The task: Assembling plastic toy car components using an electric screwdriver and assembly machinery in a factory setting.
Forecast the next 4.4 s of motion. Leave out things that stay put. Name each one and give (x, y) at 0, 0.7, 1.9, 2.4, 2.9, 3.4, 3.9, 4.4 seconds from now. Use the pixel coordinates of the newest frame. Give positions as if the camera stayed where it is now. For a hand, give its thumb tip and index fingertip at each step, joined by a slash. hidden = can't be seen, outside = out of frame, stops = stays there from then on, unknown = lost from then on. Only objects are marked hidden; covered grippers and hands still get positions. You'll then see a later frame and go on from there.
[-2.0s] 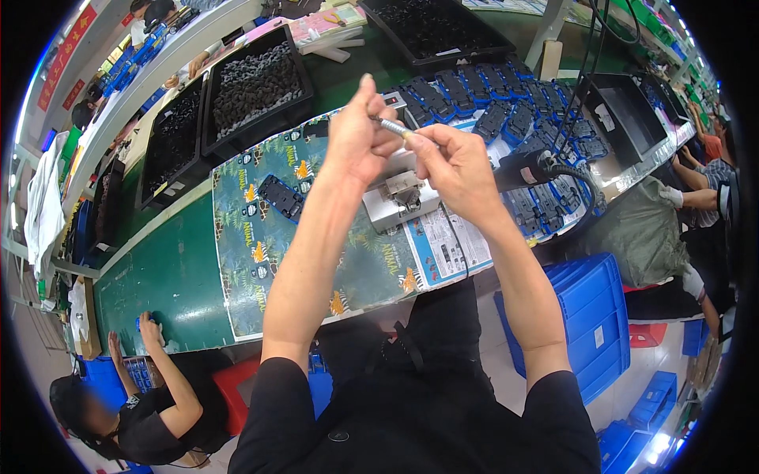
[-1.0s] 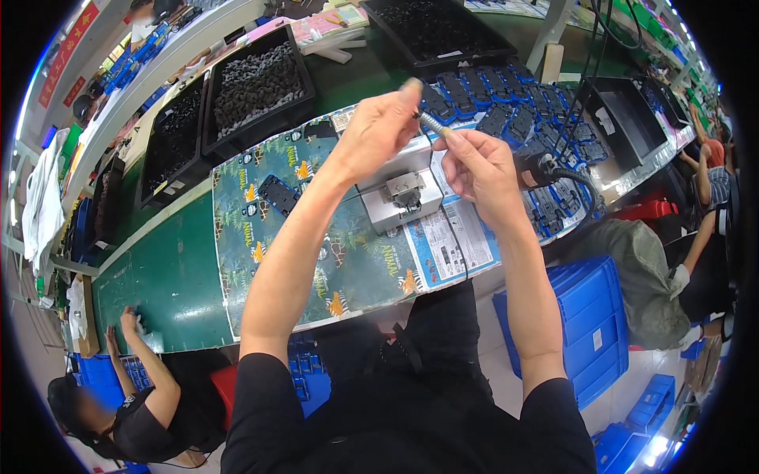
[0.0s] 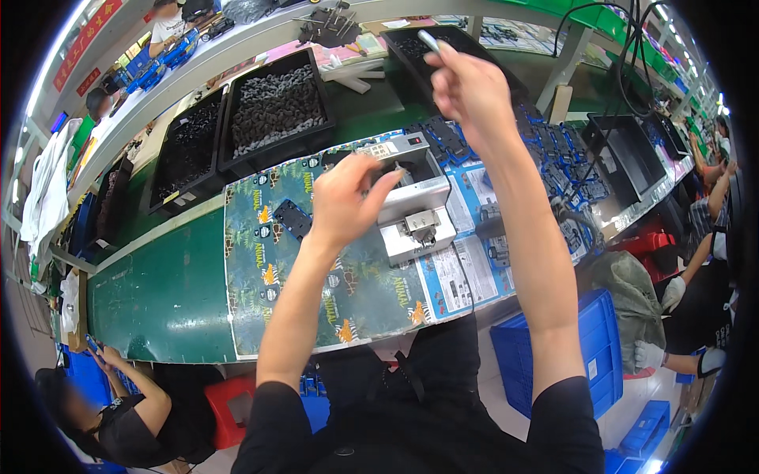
blue toy car: (294, 220) (308, 222) (370, 324) stops
black electric screwdriver: hidden hidden (497, 272) (430, 269) (406, 273) (410, 285) (417, 289) (454, 311)
left hand: (397, 179)/(377, 176) (297, 209)/(277, 216) (378, 305)/(378, 297) (380, 307)/(383, 301) (385, 309)/(389, 301) (391, 311)/(391, 297) (387, 307)/(387, 296) (380, 307)/(379, 296)
right hand: (444, 48)/(428, 65) (486, 203)/(465, 210) (542, 259)/(522, 242) (451, 279)/(446, 252) (396, 287)/(411, 265) (367, 296)/(385, 283) (369, 295)/(388, 280) (468, 322)/(456, 289)

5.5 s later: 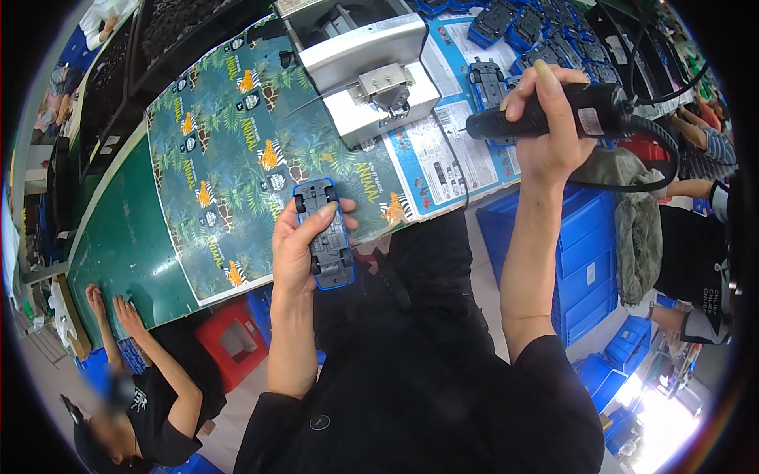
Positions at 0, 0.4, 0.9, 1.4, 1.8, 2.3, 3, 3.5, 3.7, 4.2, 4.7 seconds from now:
blue toy car: (325, 235) (327, 235) (275, 257) (231, 291) (234, 289) (241, 284) (254, 283) (241, 288) (238, 283) (233, 281) (265, 266)
black electric screwdriver: (548, 115) (542, 111) (491, 238) (443, 261) (434, 276) (443, 264) (453, 265) (496, 260) (455, 289) (405, 350) (422, 352)
left hand: (329, 208)/(331, 195) (330, 209)/(331, 196) (329, 225)/(319, 178) (315, 231)/(295, 179) (317, 229)/(299, 179) (312, 217)/(314, 178) (337, 260)/(312, 189) (320, 248)/(297, 180) (294, 230)/(292, 178) (293, 213)/(300, 178) (311, 203)/(333, 182)
right hand: (542, 77)/(542, 76) (531, 71)/(533, 71) (647, 222)/(593, 204) (582, 242)/(516, 225) (566, 286)/(506, 253) (572, 256)/(511, 239) (564, 262)/(515, 234) (630, 266)/(577, 236) (574, 331)/(527, 274) (421, 421)/(410, 368) (398, 425)/(403, 384)

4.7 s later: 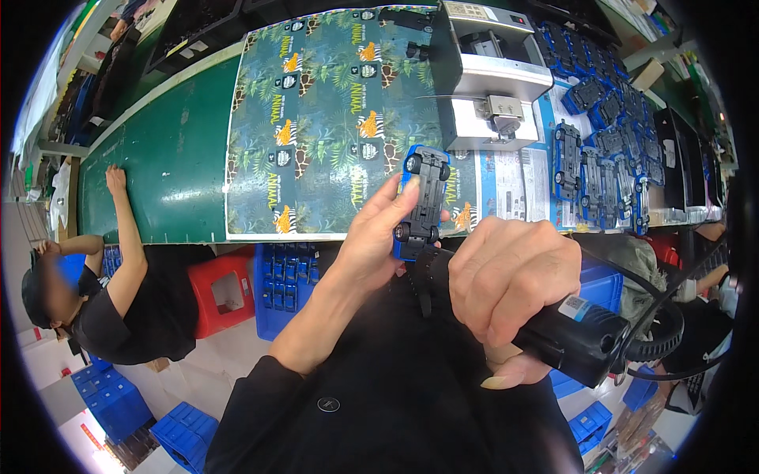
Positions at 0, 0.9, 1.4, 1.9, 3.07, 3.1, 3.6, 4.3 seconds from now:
blue toy car: (421, 203) (352, 194) (265, 164) (122, 202) (122, 202) (122, 202) hidden hidden
black electric screwdriver: (528, 313) (588, 250) (568, 236) (581, 229) (652, 171) (642, 158) (576, 106) (597, 124)
blue toy car: (567, 161) (567, 161) (567, 161) (567, 161) (396, 184) (388, 184) (406, 197) (323, 98)
left hand: (408, 181)/(426, 172) (381, 191)/(387, 165) (304, 196)/(310, 144) (281, 190)/(270, 165) (393, 154)/(412, 143) (377, 149)/(400, 140) (410, 167)/(417, 162) (322, 74)/(325, 70)
right hand: (484, 384)/(500, 342) (605, 282)/(606, 248) (583, 240)/(582, 221) (578, 242)/(574, 213) (656, 145)/(661, 144) (633, 115)/(643, 121) (533, 65)/(542, 79) (572, 102)/(583, 102)

